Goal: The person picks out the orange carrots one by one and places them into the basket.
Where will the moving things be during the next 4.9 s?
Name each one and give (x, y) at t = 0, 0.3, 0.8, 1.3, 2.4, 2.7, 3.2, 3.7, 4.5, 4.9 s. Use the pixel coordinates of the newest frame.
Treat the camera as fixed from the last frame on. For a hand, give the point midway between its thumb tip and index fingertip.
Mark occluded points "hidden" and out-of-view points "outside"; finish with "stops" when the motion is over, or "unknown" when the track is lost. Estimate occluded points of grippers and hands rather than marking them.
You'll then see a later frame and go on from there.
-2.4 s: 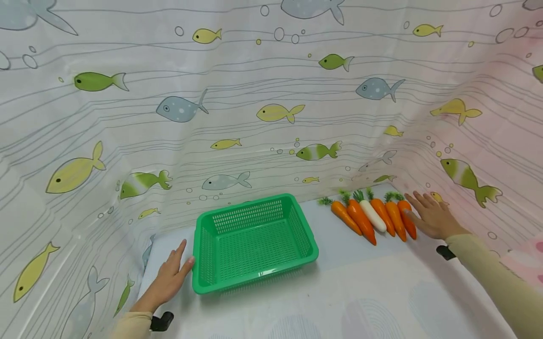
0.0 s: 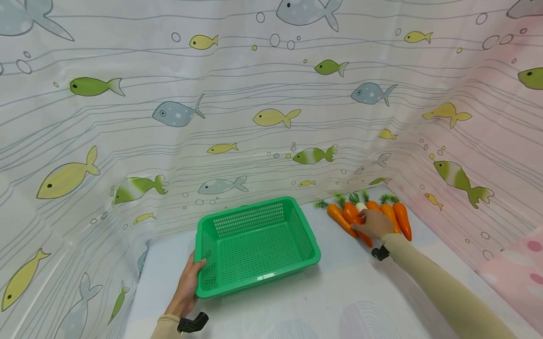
green plastic basket: (257, 247) (262, 246) (269, 244) stops
orange toy carrot: (355, 220) (355, 220) (353, 220) (353, 223) (354, 226) (355, 226) (351, 221) (348, 213) (336, 209) (344, 219)
left hand: (195, 254) (199, 252) (207, 250) (208, 249) stops
right hand: (352, 223) (352, 223) (351, 220) (350, 222) (350, 227) (351, 225) (347, 214) (345, 204) (327, 200) (334, 203)

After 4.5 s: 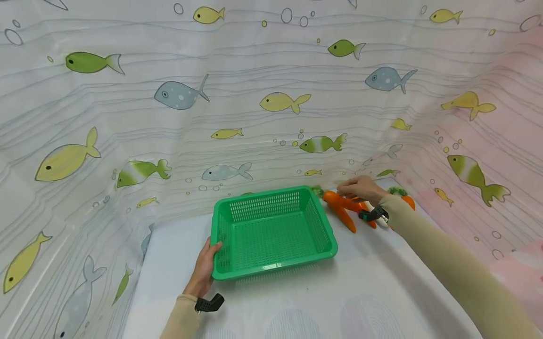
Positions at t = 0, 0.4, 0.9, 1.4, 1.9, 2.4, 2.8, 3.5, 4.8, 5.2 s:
light orange toy carrot: (344, 217) (344, 217) (339, 211) (338, 211) (342, 206) (343, 195) (336, 185) (303, 193) (265, 216) (257, 224)
right hand: (333, 192) (341, 196) (332, 206) (330, 211) (334, 203) (339, 187) (332, 177) (298, 184) (258, 209) (251, 218)

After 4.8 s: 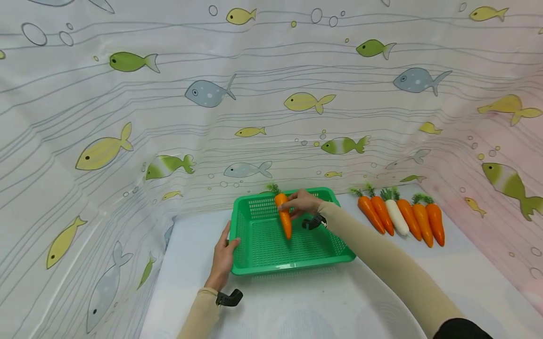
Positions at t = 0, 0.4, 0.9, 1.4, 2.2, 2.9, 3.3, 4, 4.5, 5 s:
light orange toy carrot: (284, 215) (276, 222) (272, 235) (267, 237) (260, 238) (254, 239) (253, 240) stops
right hand: (277, 207) (270, 216) (265, 230) (261, 234) (259, 233) (256, 231) (253, 235) (253, 237) (265, 229) (304, 195)

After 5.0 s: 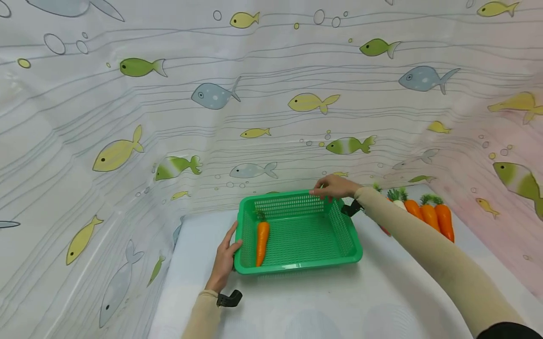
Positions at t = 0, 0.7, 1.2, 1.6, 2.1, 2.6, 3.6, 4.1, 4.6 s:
orange toy carrot: (377, 215) (377, 215) (376, 215) (372, 216) (372, 215) (367, 214) (350, 183) (335, 192) (318, 200)
right hand: (309, 195) (364, 200) (366, 213) (364, 217) (363, 217) (358, 211) (342, 177) (328, 184) (312, 193)

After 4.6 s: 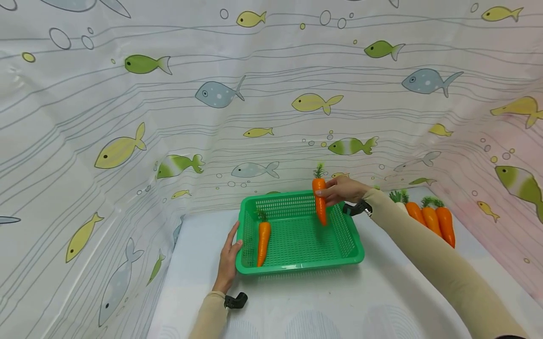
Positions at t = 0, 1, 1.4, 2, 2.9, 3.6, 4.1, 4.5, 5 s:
orange toy carrot: (320, 201) (294, 223) (287, 230) (283, 239) (276, 239) stops
right hand: (314, 193) (288, 216) (281, 224) (280, 235) (275, 234) (275, 235) (276, 235) (277, 228) (306, 202)

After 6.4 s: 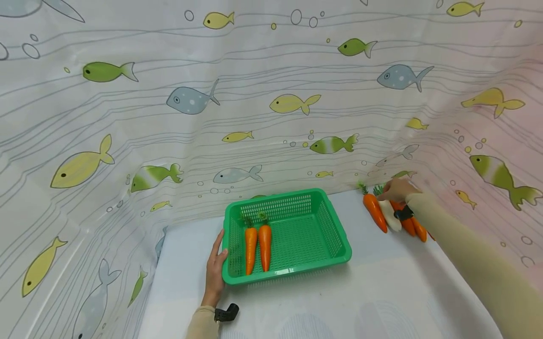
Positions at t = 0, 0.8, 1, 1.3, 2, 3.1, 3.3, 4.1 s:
orange toy carrot: (375, 212) (373, 212) (372, 211) (372, 211) (368, 211) (360, 201) (353, 198) (328, 196)
right hand: (377, 198) (366, 205) (365, 207) (365, 207) (361, 209) (354, 192) (348, 189) (322, 189)

